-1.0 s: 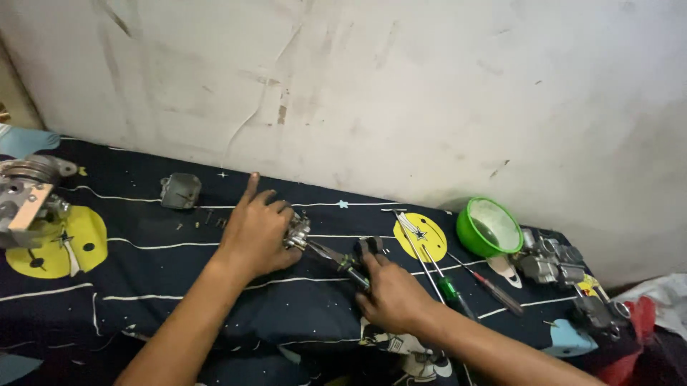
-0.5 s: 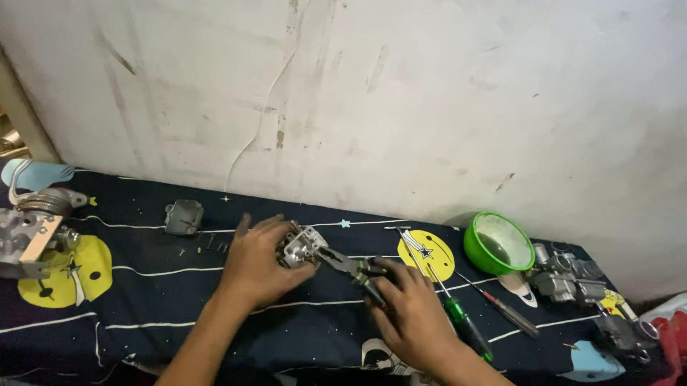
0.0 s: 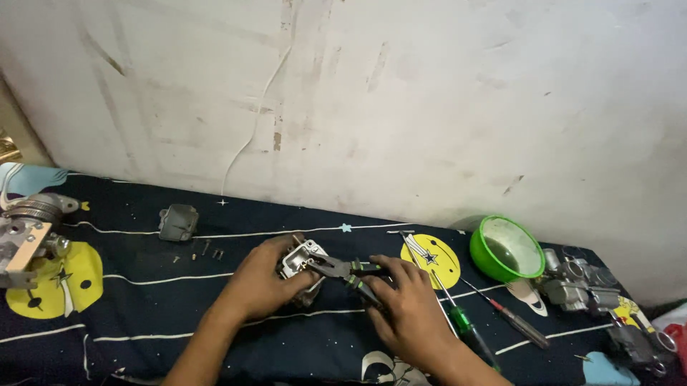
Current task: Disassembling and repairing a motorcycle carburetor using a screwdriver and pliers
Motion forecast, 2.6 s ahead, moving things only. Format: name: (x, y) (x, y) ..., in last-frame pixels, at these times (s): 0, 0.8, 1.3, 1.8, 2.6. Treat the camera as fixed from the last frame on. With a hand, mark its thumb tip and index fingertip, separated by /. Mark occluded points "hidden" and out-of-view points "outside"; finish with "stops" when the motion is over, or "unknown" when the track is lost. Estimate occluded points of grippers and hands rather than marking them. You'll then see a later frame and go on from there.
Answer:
pliers with green and black handles: (350, 272) (343, 271) (342, 273) (343, 267) (338, 252)
left hand: (314, 274)/(313, 250) (339, 289)/(313, 240) (331, 291)/(314, 243) (319, 296)/(313, 238) (323, 300)/(321, 246)
right hand: (371, 306)/(360, 278) (367, 298)/(363, 277) (362, 306)/(367, 259) (375, 292)/(373, 268) (376, 270)/(356, 228)

